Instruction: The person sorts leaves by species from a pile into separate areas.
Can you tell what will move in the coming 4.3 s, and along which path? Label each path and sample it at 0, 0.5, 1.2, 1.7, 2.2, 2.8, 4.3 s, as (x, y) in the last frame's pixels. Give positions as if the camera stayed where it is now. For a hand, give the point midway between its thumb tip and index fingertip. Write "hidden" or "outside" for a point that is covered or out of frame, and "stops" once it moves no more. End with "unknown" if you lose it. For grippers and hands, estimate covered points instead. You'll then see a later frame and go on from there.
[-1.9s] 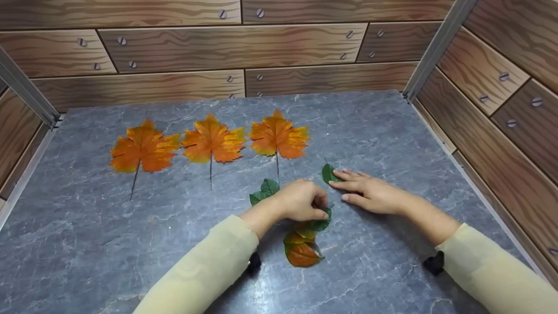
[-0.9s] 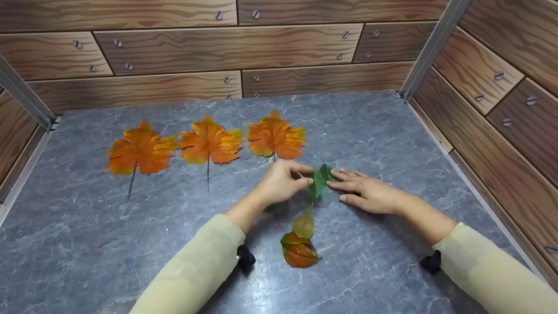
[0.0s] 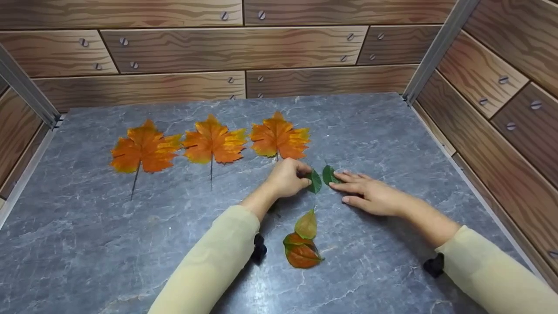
small green leaf: (272, 190) (272, 190) (272, 190) (273, 191) (272, 191) (267, 204) (285, 177)
small green leaf: (264, 203) (264, 203) (264, 203) (264, 203) (264, 203) (258, 219) (257, 219)
left hand: (319, 179) (317, 178) (281, 183) (283, 188) (281, 192) (272, 204) (293, 178)

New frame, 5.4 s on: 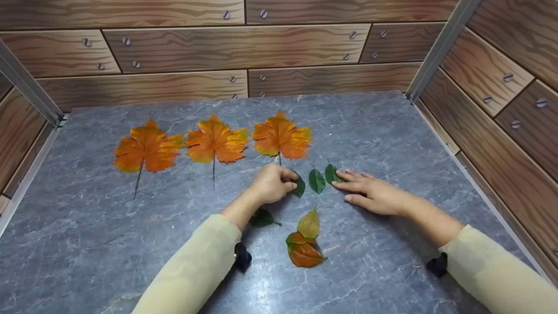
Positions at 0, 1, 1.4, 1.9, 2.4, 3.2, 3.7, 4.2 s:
left hand: (306, 185) (304, 183) (290, 191) (275, 209) (274, 217) (273, 220) (270, 219) (272, 212)

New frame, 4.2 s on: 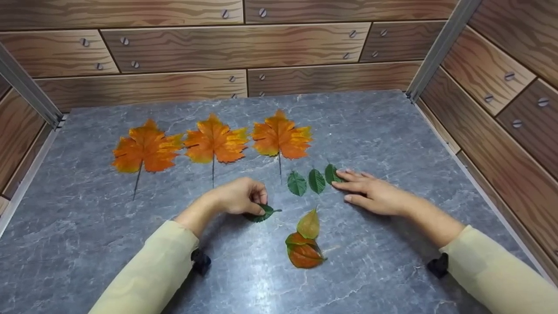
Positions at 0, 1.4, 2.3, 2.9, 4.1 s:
small green leaf: (260, 213) (273, 186) (274, 187) (275, 187) (270, 182)
left hand: (272, 213) (282, 183) (282, 187) (282, 186) (300, 204)

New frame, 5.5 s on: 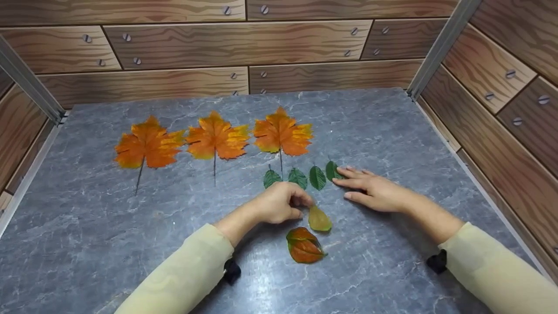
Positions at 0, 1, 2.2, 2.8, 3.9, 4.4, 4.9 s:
small orange leaf with pale underside: (319, 219) (310, 212) (184, 187) (163, 201) (160, 196) stops
left hand: (315, 212) (311, 206) (198, 188) (176, 201) (174, 206) (176, 211) (177, 211)

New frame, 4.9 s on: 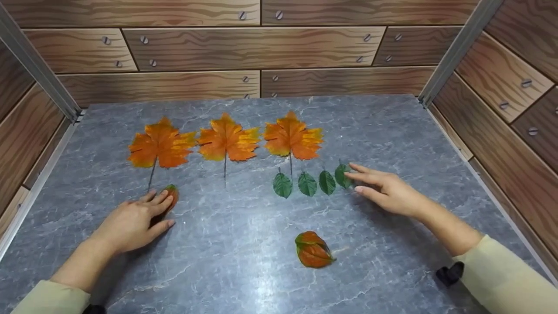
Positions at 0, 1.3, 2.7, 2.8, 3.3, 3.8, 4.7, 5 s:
small orange leaf with green edge: (309, 238) (307, 236) (299, 228) (298, 228) (303, 222) (297, 200) (201, 188) (194, 192)
right hand: (356, 185) (323, 239) (310, 230) (309, 229) (313, 230) (301, 200) (215, 192) (207, 195)

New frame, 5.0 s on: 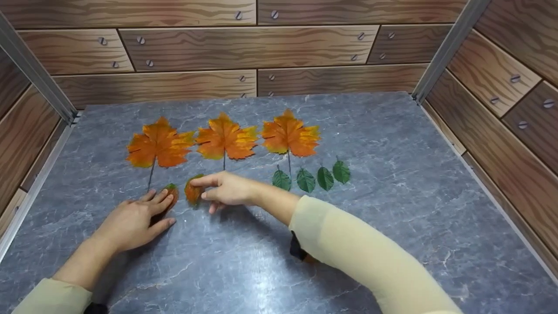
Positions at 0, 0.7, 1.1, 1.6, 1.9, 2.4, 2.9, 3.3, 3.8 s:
small orange leaf with green edge: (310, 258) (310, 258) (310, 258) (310, 258) (310, 258) (314, 248) (305, 231) (261, 193) (222, 189)
right hand: (207, 193) (211, 192) (254, 181) (306, 211) (317, 234) (319, 247) (309, 229) (272, 194) (237, 191)

